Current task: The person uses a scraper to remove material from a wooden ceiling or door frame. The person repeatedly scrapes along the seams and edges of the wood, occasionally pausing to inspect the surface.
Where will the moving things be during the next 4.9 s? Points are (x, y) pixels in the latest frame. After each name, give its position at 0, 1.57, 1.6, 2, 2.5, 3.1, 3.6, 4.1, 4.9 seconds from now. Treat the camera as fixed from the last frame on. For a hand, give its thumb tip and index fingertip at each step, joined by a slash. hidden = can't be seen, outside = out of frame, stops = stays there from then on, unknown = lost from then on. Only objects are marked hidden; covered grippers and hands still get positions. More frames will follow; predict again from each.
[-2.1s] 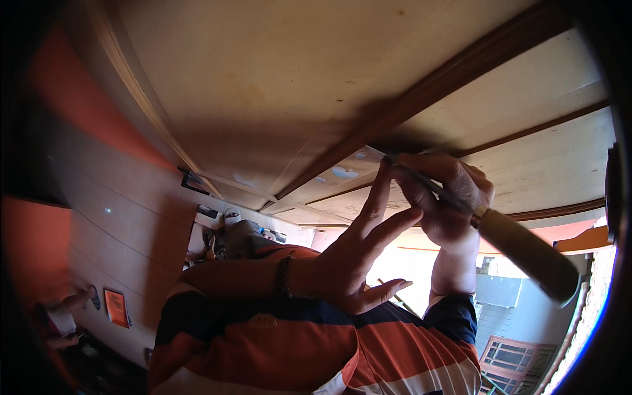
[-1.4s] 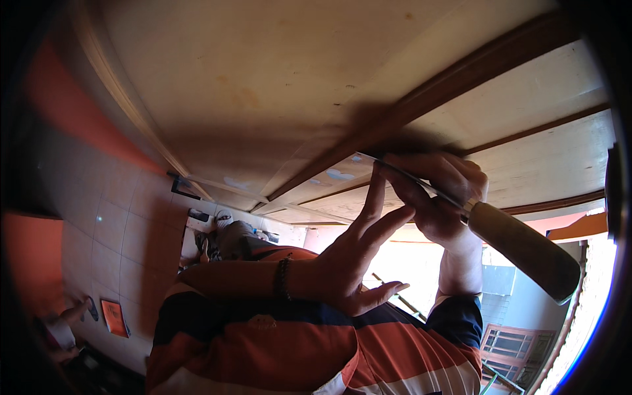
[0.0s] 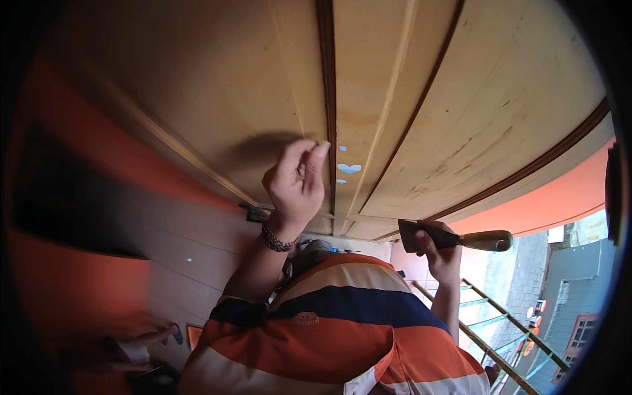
metal scraper with wooden handle: (454, 239) (356, 268) (369, 267) (399, 200) (399, 197) (401, 189) (398, 196) (399, 194) (402, 190)
left hand: (323, 146)/(319, 143) (286, 230)/(280, 235) (286, 228)/(278, 232) (395, 200)/(390, 198) (392, 187)/(387, 194) (394, 179)/(388, 189) (393, 185)/(387, 196) (394, 183)/(389, 193) (396, 179)/(390, 191)
right hand: (417, 231)/(417, 223) (354, 296)/(352, 292) (364, 288)/(359, 287) (394, 212)/(386, 213) (393, 208)/(384, 212) (394, 202)/(386, 206) (394, 207)/(385, 214) stops

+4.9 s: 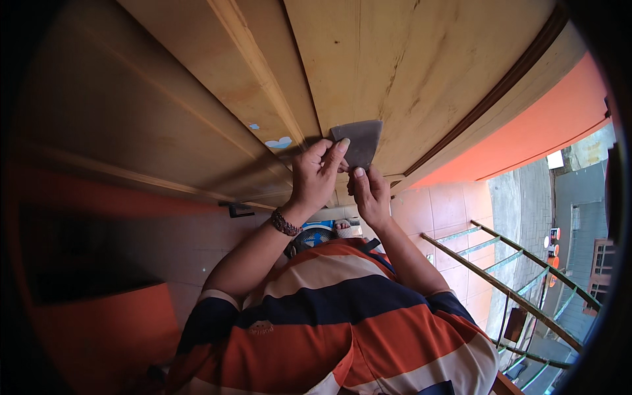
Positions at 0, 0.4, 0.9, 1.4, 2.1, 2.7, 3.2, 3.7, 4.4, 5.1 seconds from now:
metal scraper with wooden handle: (359, 153) (359, 159) (361, 153) (366, 147) (382, 250) (379, 233) (306, 165) (299, 150) stops
left hand: (345, 144)/(344, 158) (345, 150)/(345, 164) (348, 145)/(346, 161) (351, 140)/(350, 152) (283, 209)/(274, 205) (280, 171)/(279, 132) (286, 169)/(295, 171) (275, 149)/(289, 158) (279, 145)/(288, 158) (280, 150)/(283, 166)
right hand: (358, 171)/(351, 179) (358, 173)/(353, 181) (359, 170)/(355, 181) (363, 166)/(356, 176) (381, 260)/(386, 259) (382, 248)/(385, 239) (307, 191)/(305, 184) (295, 163)/(289, 154) (295, 159)/(290, 151) (293, 169)/(288, 153)

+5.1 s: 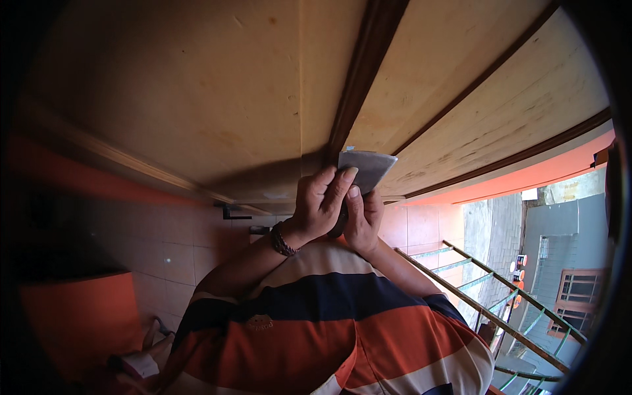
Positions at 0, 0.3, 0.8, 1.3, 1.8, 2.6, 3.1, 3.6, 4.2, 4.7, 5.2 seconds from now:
metal scraper with wooden handle: (364, 178) (363, 178) (366, 178) (365, 180) (364, 178) (364, 175) (352, 199) (363, 177) (357, 172) (357, 169) (354, 199)
left hand: (352, 174)/(345, 188) (350, 173)/(342, 188) (352, 173)/(343, 189) (352, 174)/(342, 192) (352, 173)/(342, 189) (351, 172)/(349, 178) (340, 190)/(341, 188) (340, 175)/(341, 179) (336, 164)/(334, 172) (332, 161)/(330, 166) (287, 172)/(299, 184)
right hand: (351, 191)/(346, 175) (352, 189)/(348, 173) (356, 192)/(349, 174) (355, 194)/(350, 176) (355, 190)/(350, 176) (355, 186)/(349, 172) (343, 207)/(336, 198) (359, 186)/(350, 179) (350, 181)/(345, 180) (350, 178)/(344, 173) (350, 207)/(343, 200)

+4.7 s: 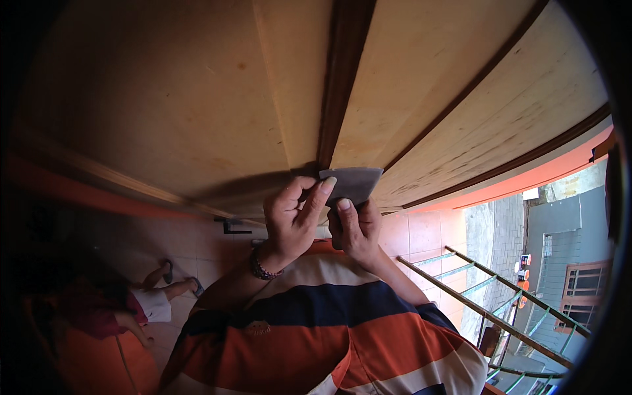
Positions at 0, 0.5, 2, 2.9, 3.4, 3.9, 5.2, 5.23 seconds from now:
metal scraper with wooden handle: (350, 191) (349, 218) (364, 186) (364, 190) (358, 192) (352, 192) (400, 187) (396, 186)
left hand: (325, 184)/(323, 190) (281, 199)/(293, 209) (342, 183)/(341, 189) (340, 191)/(336, 198) (336, 189)/(335, 195) (331, 186)/(332, 186) (367, 173)/(372, 178) (366, 171)/(370, 177)
right hand: (343, 199)/(338, 194) (345, 227)/(338, 219) (359, 197)/(354, 189) (357, 204)/(356, 192) (354, 209)/(353, 195) (347, 210)/(352, 197) (385, 186)/(381, 168) (384, 186)/(377, 167)

